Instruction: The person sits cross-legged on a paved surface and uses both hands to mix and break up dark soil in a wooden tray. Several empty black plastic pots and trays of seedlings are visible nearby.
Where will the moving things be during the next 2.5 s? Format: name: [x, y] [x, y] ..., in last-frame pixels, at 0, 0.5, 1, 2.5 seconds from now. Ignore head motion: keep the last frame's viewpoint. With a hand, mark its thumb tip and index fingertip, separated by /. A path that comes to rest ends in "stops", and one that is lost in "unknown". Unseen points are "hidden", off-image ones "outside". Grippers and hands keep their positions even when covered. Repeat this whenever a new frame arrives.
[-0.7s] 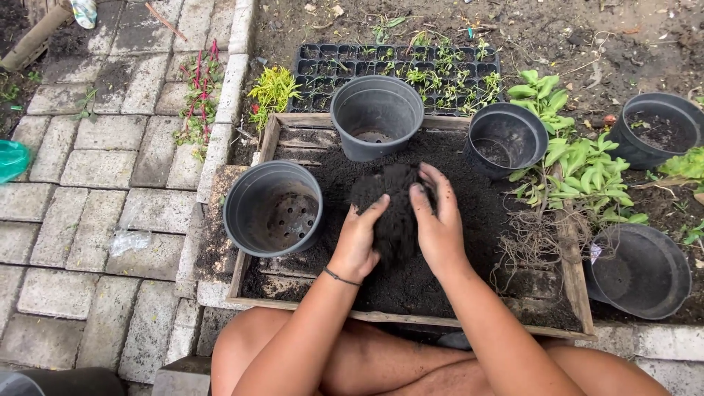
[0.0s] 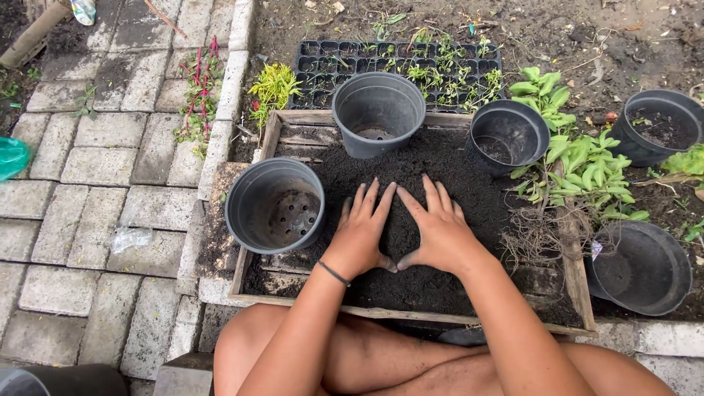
dark potting soil: [400, 223] [401, 210] [398, 201] [400, 202]
left hand: [390, 273]/[390, 185] [383, 222]/[393, 189] [387, 189]/[388, 187] [373, 181]/[393, 175]
right hand: [400, 270]/[401, 189] [409, 229]/[410, 188] [395, 203]/[411, 174] [405, 195]/[414, 162]

